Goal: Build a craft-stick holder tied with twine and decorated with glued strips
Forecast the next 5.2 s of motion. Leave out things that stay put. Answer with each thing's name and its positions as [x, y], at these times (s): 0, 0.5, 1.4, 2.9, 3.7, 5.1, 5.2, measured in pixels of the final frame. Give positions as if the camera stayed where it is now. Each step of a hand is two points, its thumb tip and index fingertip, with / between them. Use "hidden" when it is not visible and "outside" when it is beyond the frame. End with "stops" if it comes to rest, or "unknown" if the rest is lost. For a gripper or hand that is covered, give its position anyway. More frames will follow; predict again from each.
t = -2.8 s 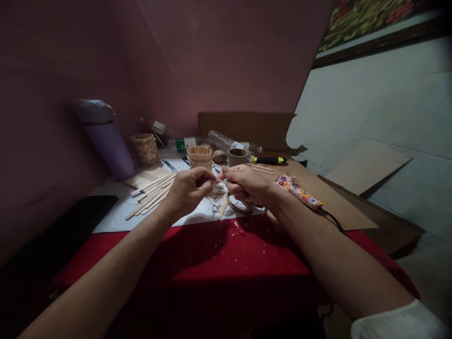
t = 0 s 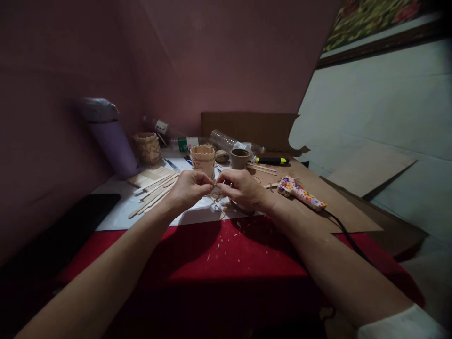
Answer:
right hand: [220, 186]/[218, 189] [221, 183]/[218, 185] [222, 183]/[219, 189] [223, 183]/[233, 189] [220, 178]/[218, 181] [222, 187]/[224, 191] [223, 186]/[224, 192]

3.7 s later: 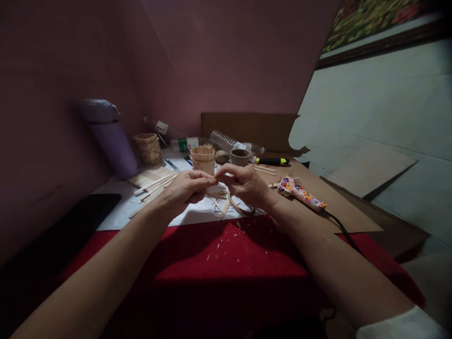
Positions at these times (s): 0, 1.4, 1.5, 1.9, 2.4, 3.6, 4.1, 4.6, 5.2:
short piece of twine: [216, 180] [219, 184] [219, 184] [219, 183] [222, 187] [222, 181] [219, 182] [215, 188] [216, 183]
left hand: [218, 182]/[215, 184] [218, 185]/[219, 187] [220, 185]/[219, 188] [220, 182]/[216, 186] [219, 187]/[218, 190] [218, 182]/[219, 185] [216, 181]/[217, 186] [221, 182]/[212, 195] [217, 185]/[216, 188]
right hand: [220, 178]/[218, 182] [222, 187]/[224, 192] [223, 187]/[223, 192] [222, 182]/[217, 181] [221, 187]/[229, 191] [218, 173]/[222, 183] [220, 186]/[228, 189] [219, 187]/[219, 189] [221, 175]/[219, 187]

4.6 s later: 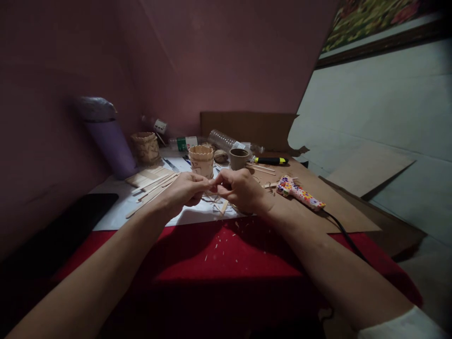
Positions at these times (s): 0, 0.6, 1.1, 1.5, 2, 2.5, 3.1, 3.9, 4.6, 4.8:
left hand: [219, 181]/[210, 194] [215, 184]/[215, 187] [212, 181]/[216, 184] [215, 181]/[216, 184] [217, 182]/[213, 191] [214, 188]/[216, 190] [218, 183]/[216, 185] stops
right hand: [217, 186]/[217, 188] [219, 174]/[217, 186] [217, 182]/[222, 188] [220, 186]/[224, 188] [221, 186]/[222, 190] [223, 183]/[218, 186] [220, 183]/[216, 183] [220, 179]/[220, 182] [216, 184]/[217, 184] [217, 184]/[217, 185]

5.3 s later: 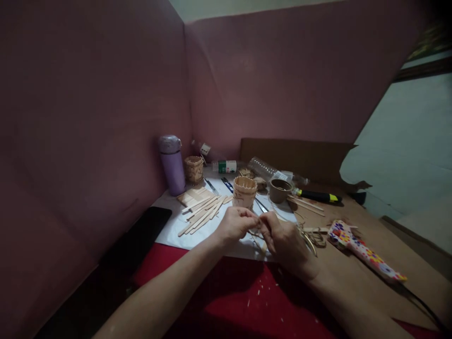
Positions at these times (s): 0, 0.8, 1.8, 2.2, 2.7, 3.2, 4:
left hand: [262, 221]/[259, 223] [260, 223]/[263, 224] [263, 229]/[266, 227] [264, 228]/[265, 229] [272, 222]/[267, 224] [265, 221]/[262, 223] [257, 225]/[266, 226]
right hand: [262, 221]/[260, 224] [262, 224]/[261, 219] [266, 230]/[264, 224] [266, 231]/[265, 225] [268, 227]/[267, 223] [265, 222]/[260, 222] [264, 217]/[270, 230]

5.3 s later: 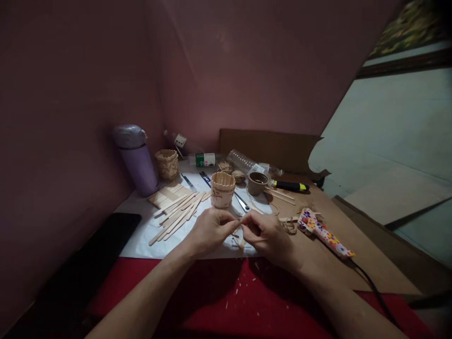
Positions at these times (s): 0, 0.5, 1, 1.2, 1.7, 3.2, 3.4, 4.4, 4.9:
short piece of twine: [239, 221] [239, 224] [241, 218] [241, 217] [241, 218] [235, 209] [232, 206] [228, 206] [228, 206]
left hand: [240, 223]/[239, 230] [235, 226]/[239, 230] [236, 219]/[237, 222] [238, 220]/[237, 221] [242, 217]/[242, 224] [224, 207]/[222, 209] [220, 199]/[216, 201] [207, 187]/[200, 206] [212, 188]/[204, 203]
right hand: [245, 226]/[243, 229] [243, 230]/[241, 233] [245, 212]/[242, 221] [241, 214]/[242, 223] [244, 219]/[242, 224] [249, 209]/[253, 217] [251, 207]/[254, 217] [248, 211]/[255, 220] [245, 213]/[252, 221]

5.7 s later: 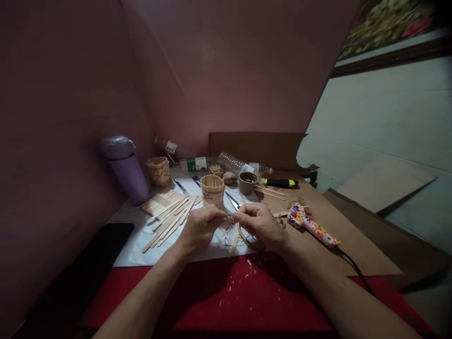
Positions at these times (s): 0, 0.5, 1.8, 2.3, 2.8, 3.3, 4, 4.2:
craft-stick holder tied with twine: [213, 191] [213, 191] [211, 216] [213, 216] stops
short piece of twine: [230, 217] [220, 205] [223, 207] [223, 214] [223, 215] [221, 217] [223, 215] [226, 214]
left hand: [226, 218]/[229, 218] [201, 196]/[196, 209] [203, 190]/[196, 201] [204, 196]/[205, 198] [205, 196]/[206, 199] [206, 196]/[208, 192] [205, 209]/[209, 196] [206, 210]/[209, 196]
right hand: [232, 213]/[240, 222] [241, 205]/[250, 213] [244, 210]/[248, 220] [242, 217]/[248, 227] [240, 218]/[248, 228] [237, 218]/[246, 229] [238, 217]/[248, 227] [239, 214]/[249, 225]

